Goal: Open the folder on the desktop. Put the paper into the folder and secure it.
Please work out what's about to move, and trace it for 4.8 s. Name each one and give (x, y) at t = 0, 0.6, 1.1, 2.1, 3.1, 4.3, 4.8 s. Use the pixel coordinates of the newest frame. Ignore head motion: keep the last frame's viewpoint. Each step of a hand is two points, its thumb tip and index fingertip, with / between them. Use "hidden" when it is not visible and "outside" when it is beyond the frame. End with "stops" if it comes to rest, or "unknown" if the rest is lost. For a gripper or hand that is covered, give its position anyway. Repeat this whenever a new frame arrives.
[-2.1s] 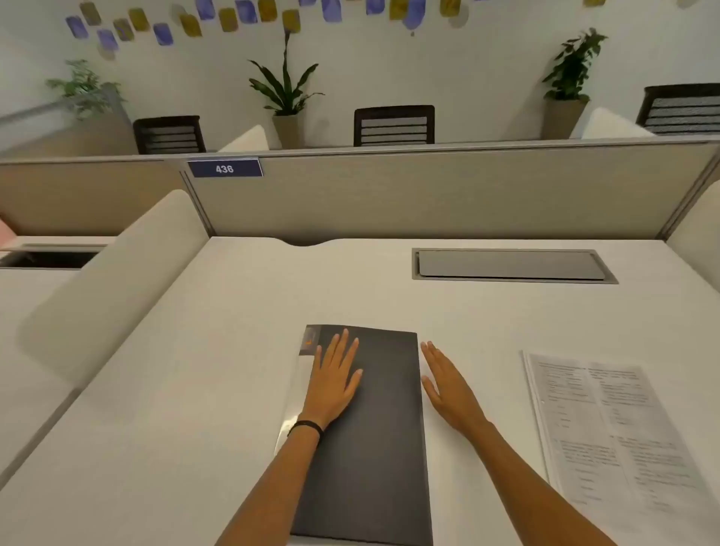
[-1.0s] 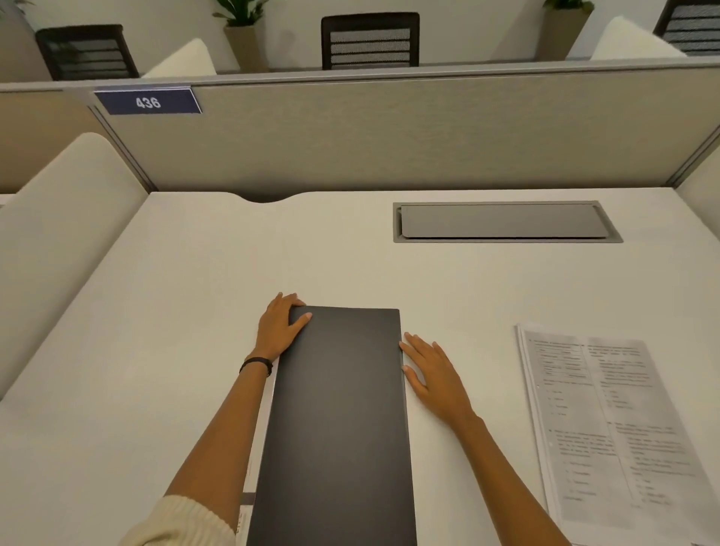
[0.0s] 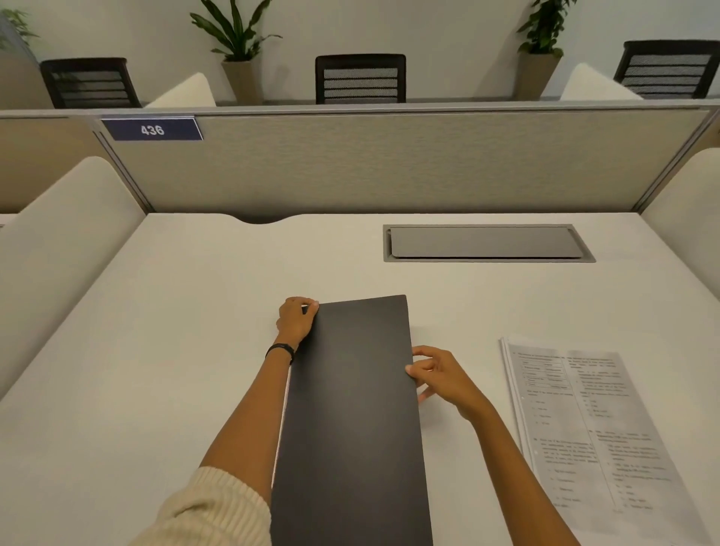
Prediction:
dark gray clip folder: (354, 411) (351, 419) (333, 452) (286, 427) (298, 430) stops
left hand: (318, 301)/(315, 306) (350, 322)/(360, 304) (333, 371)/(328, 299) (108, 412)/(109, 368) (304, 436)/(275, 381) (300, 438)/(262, 375) (299, 437)/(261, 376)
right hand: (405, 364)/(402, 350) (403, 332)/(395, 320) (343, 359)/(330, 333) (369, 431)/(365, 397) (378, 435)/(372, 400) stops

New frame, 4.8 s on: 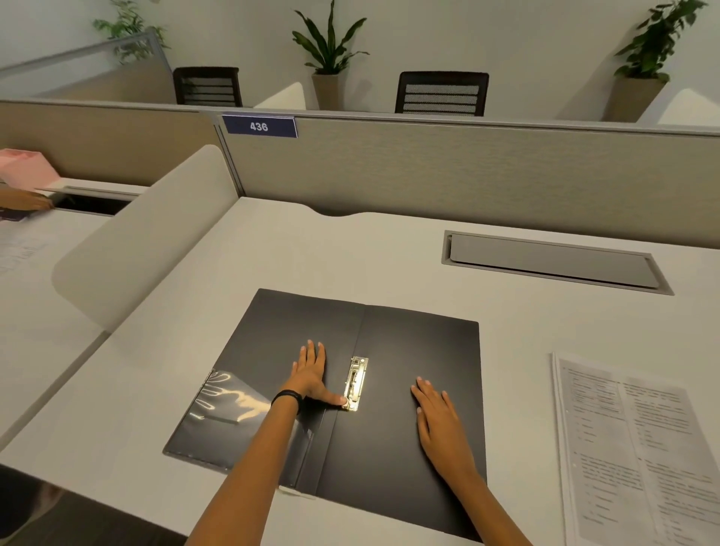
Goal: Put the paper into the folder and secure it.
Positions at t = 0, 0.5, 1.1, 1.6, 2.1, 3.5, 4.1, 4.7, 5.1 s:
stack of printed papers: (639, 448) (639, 448) (639, 448) (639, 448) (639, 448) (639, 448) (639, 448) (648, 474) (647, 474)
left hand: (344, 401)/(318, 343) (350, 403)/(321, 345) (349, 376)/(319, 346) (354, 370)/(346, 335) (363, 360)/(353, 334) (555, 431)/(551, 409) (575, 437)/(576, 422) (587, 456)/(588, 447) (589, 465)/(579, 446)
right hand: (416, 407)/(412, 381) (421, 409)/(418, 386) (422, 408)/(417, 385) (422, 408)/(418, 385) (424, 408)/(416, 384) (698, 503)/(713, 482) (698, 514)/(714, 495) stops

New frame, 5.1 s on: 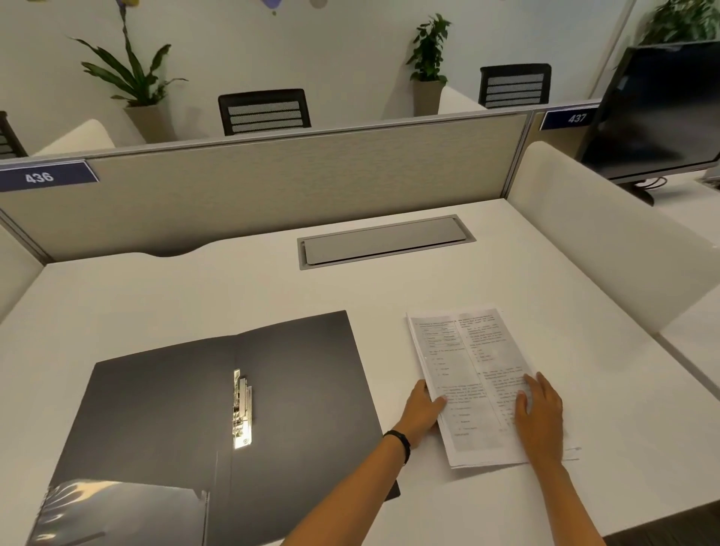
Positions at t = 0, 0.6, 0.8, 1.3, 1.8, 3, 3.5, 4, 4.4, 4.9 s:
stack of printed papers: (478, 383) (467, 381) (441, 376) (354, 388) (311, 403) (301, 410) stops
left hand: (446, 395)/(439, 383) (425, 390)/(427, 373) (395, 384)/(397, 368) (309, 403)/(308, 390) (263, 425)/(265, 430) (252, 439)/(249, 445) (250, 441)/(244, 441) (262, 467)/(259, 446) (277, 507)/(252, 450) (274, 494)/(251, 448)
right hand: (522, 396)/(526, 378) (516, 400)/(525, 380) (493, 379)/(502, 363) (397, 375)/(397, 366) (354, 383)/(359, 373) (347, 380)/(356, 363) (346, 382)/(349, 366) (367, 406)/(368, 422) (363, 425)/(367, 428) (360, 473)/(360, 399)

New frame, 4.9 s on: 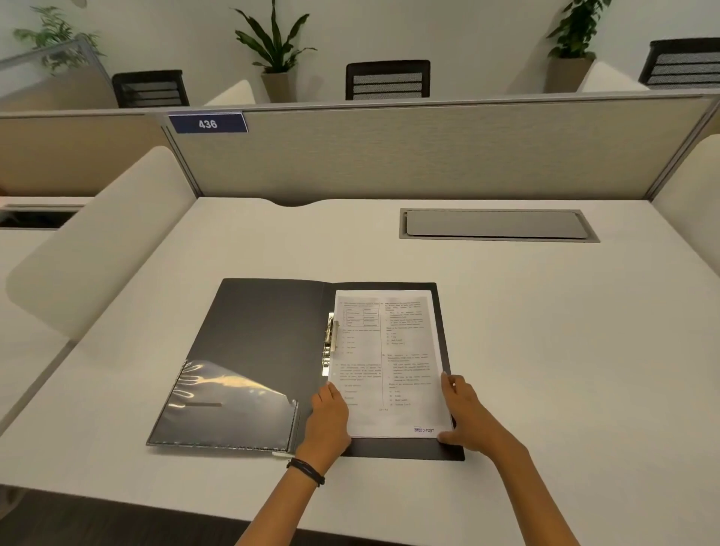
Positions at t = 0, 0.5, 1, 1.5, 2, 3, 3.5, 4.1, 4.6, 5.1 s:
left hand: (351, 422)/(337, 379) (352, 418)/(337, 378) (351, 417)/(338, 376) (354, 417)/(339, 377) (349, 416)/(339, 374) (344, 409)/(335, 371) (338, 393)/(336, 371) (335, 385)/(337, 367) (335, 398)/(333, 390) (339, 425)/(344, 395)
right hand: (431, 431)/(443, 366) (432, 426)/(443, 363) (431, 427)/(439, 365) (431, 431)/(438, 366) (431, 428)/(437, 364) (426, 389)/(439, 356) (426, 354)/(440, 333) (426, 322)/(443, 303) (420, 303)/(430, 286) (370, 288)/(372, 282)

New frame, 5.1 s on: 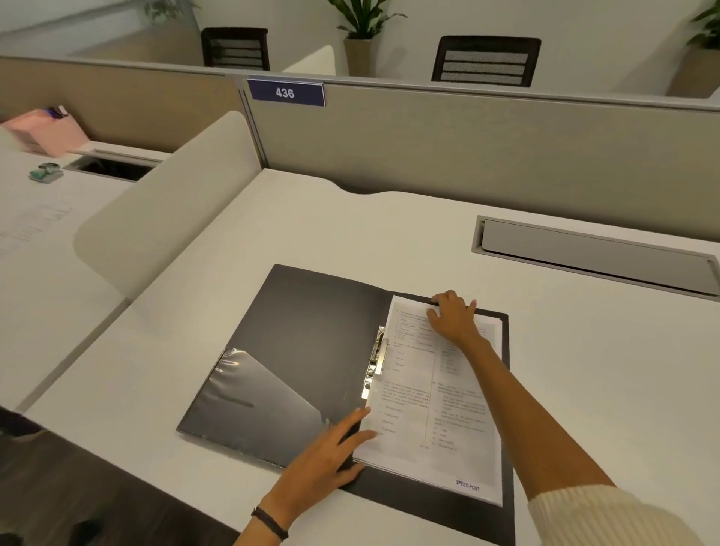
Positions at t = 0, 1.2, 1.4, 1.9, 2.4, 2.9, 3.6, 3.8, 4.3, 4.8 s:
left hand: (372, 465)/(385, 437) (382, 474)/(394, 440) (399, 476)/(411, 438) (381, 476)/(381, 447) (362, 453)/(359, 409) (360, 435)/(363, 400) (360, 412)/(360, 395) (363, 416)/(360, 395) (360, 415)/(359, 396) (357, 399)/(361, 391)
right hand: (429, 308)/(433, 300) (422, 313)/(427, 303) (422, 313)/(427, 304) (423, 313)/(427, 303) (424, 312)/(426, 302) (481, 346)/(489, 328) (477, 377)/(495, 361) (488, 371)/(503, 356) (494, 351)/(503, 333) (490, 401)/(506, 388)

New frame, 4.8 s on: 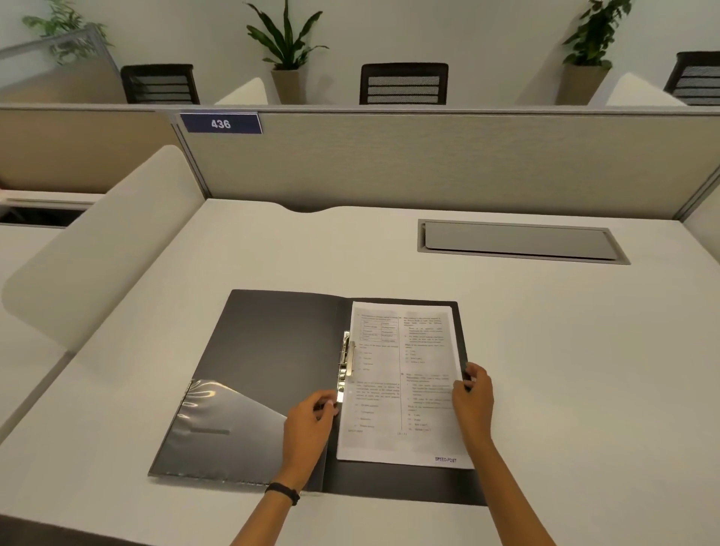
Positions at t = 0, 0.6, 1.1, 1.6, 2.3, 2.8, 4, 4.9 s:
left hand: (333, 402)/(336, 394) (350, 355)/(347, 342) (354, 326)/(349, 311) (359, 325)/(365, 310) (359, 328)/(360, 316) (350, 326)/(348, 315) (340, 343)/(343, 334) (340, 360)/(334, 353)
right hand: (454, 380)/(465, 365) (419, 377)/(422, 357) (437, 335)/(452, 318) (438, 339)/(448, 320) (443, 362)/(454, 348) (449, 398)/(460, 378) (439, 391)/(440, 374) (394, 408)/(394, 386)

